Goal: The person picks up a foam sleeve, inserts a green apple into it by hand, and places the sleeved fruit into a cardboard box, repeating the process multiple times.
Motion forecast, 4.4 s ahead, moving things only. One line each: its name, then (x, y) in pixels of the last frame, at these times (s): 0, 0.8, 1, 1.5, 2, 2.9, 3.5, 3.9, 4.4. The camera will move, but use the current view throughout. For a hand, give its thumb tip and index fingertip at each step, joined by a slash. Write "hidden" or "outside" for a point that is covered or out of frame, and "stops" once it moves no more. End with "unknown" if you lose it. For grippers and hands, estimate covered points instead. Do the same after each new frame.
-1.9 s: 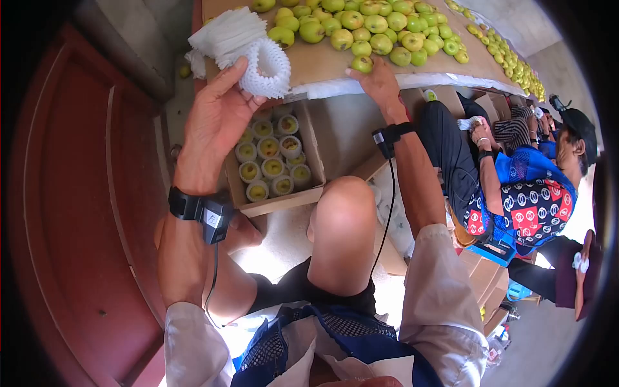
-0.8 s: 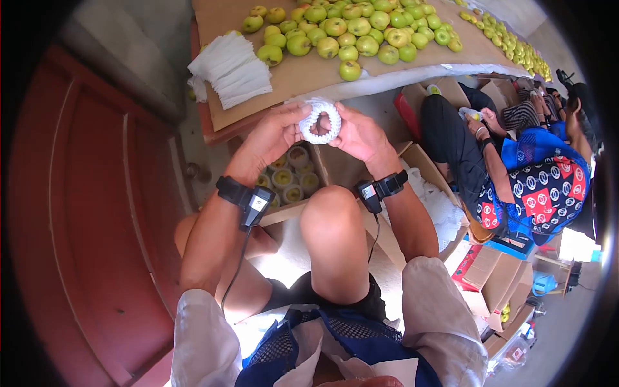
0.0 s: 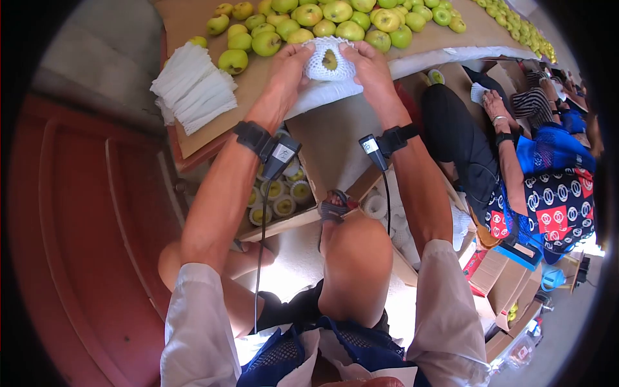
white foam net sleeve: (329, 60) (329, 69) (322, 69) (181, 204) (162, 240) (181, 261) (201, 249) (206, 256) (197, 256)
yellow-green apple: (330, 61) (329, 60) (320, 57) (177, 175) (158, 220) (180, 248) (202, 238) (209, 245) (206, 243)
left hand: (312, 45)/(312, 54) (295, 40)/(309, 43) (271, 36)/(290, 40) (119, 188)/(141, 167) (122, 243)/(140, 222) (145, 241)/(164, 230) (168, 230)/(184, 222) (174, 234)/(186, 226) (186, 263)/(200, 251)
right hand: (343, 46)/(340, 49) (364, 38)/(355, 40) (364, 31)/(358, 30) (176, 148)/(168, 116) (144, 208)/(145, 179) (179, 271)/(169, 248) (200, 250)/(191, 236) (213, 285)/(190, 240) (201, 283)/(204, 220)

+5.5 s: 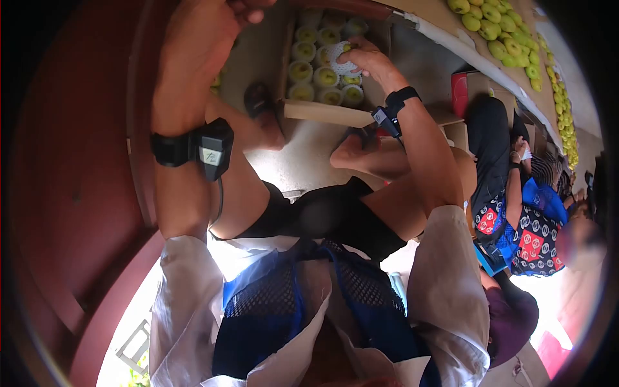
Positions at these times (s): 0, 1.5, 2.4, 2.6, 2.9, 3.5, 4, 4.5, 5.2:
right hand: (336, 59)/(348, 40) (318, 17)/(329, 12) (352, 14)/(357, 14) outside outside outside outside outside outside

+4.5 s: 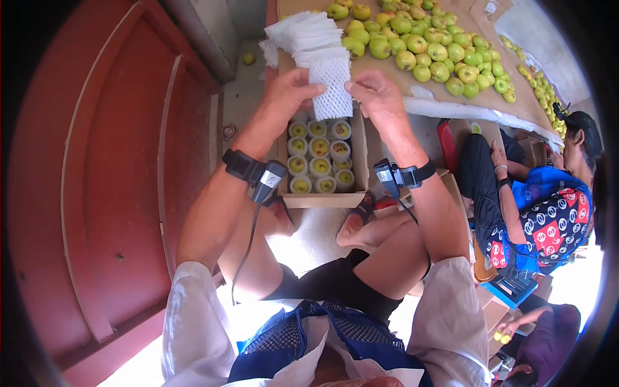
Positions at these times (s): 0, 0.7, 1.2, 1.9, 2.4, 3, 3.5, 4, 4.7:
white foam net sleeve: (331, 87) (327, 81) (353, 79) (332, 74) (326, 84) (344, 86) (364, 111) (359, 103) (350, 87)
left hand: (322, 85)/(322, 80) (307, 88)/(307, 76) (342, 99)/(340, 65) (324, 68)/(329, 62) (310, 69)/(323, 63) (323, 87)/(331, 78) (342, 107)/(354, 98) (339, 97)/(337, 91) (336, 89)/(329, 76)
right hand: (348, 83)/(352, 82) (344, 86)/(339, 88) (357, 75)/(353, 67) (346, 77)/(347, 61) (344, 72)/(334, 81) (377, 69)/(361, 69) (390, 99)/(374, 98) (376, 90)/(368, 96) (360, 76)/(359, 77)

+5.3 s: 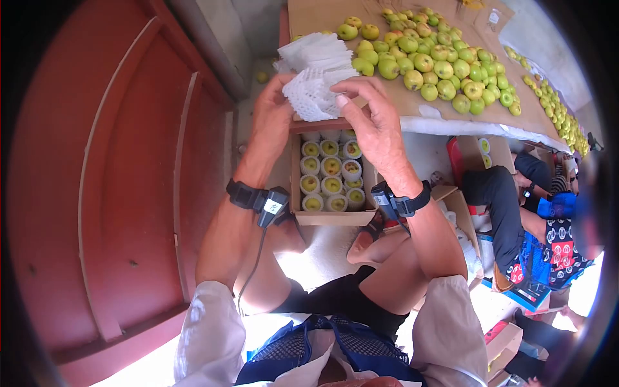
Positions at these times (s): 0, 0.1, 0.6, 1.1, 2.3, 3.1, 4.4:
white foam net sleeve: (311, 95) (311, 94) (333, 92) (334, 103) (351, 126) (308, 90) (300, 89)
left hand: (304, 95)/(306, 79) (307, 95)/(307, 78) (312, 101)/(310, 86) (317, 104)/(317, 87) (331, 109)/(353, 115) (286, 81)/(299, 78) (276, 80)/(291, 75)
right hand: (341, 104)/(339, 91) (338, 107)/(336, 93) (357, 96)/(349, 88) (354, 90)/(339, 90) (358, 91)/(337, 93) (388, 94)/(385, 91) (369, 88)/(370, 64)

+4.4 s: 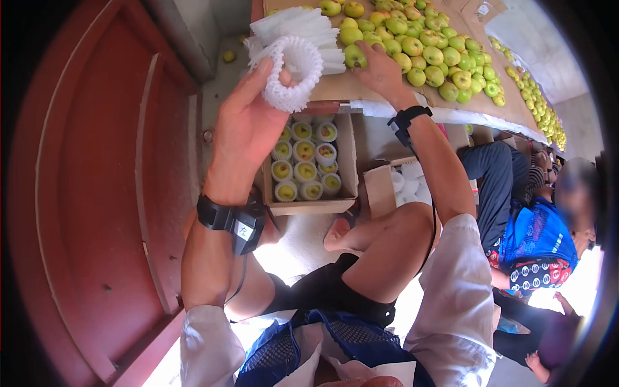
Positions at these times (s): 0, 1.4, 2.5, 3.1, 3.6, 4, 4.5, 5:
white foam net sleeve: (289, 74) (381, 84) (360, 117) (361, 131) (341, 121) (338, 119) (337, 121) (339, 115)
green apple: (356, 56) (367, 85) stops
left hand: (258, 62)/(278, 54) (366, 68)/(375, 54) (356, 118)/(362, 100) (362, 132)/(368, 117) (346, 118)/(351, 107) (342, 104)/(349, 100) (336, 102)/(345, 101) (332, 95)/(344, 91)
right hand: (358, 69)/(360, 43) (413, 238)/(415, 222) (425, 231)/(419, 226) (418, 236)/(409, 228) (413, 234)/(404, 227) (411, 231)/(402, 225) (410, 234)/(401, 227) (439, 157)/(435, 151)

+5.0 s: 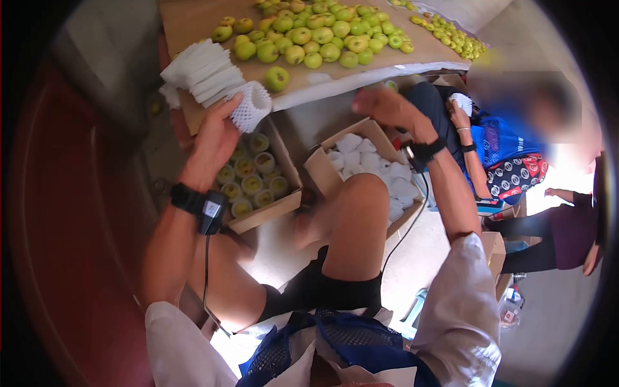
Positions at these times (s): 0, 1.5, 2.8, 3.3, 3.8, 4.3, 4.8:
white foam net sleeve: (249, 106) (277, 77) (284, 80) (281, 78) (278, 79) stops
left hand: (236, 94)/(247, 88) (257, 68)/(264, 73) (262, 68)/(266, 69) (257, 66)/(262, 66) (253, 72)/(262, 76) (250, 63)/(266, 72) (261, 70)/(275, 76)
right hand: (355, 106)/(353, 104) (289, 60)/(286, 64) (296, 55)/(300, 58) (296, 49)/(300, 52) (290, 52)/(295, 54) (285, 50)/(290, 53) (287, 49)/(289, 52)

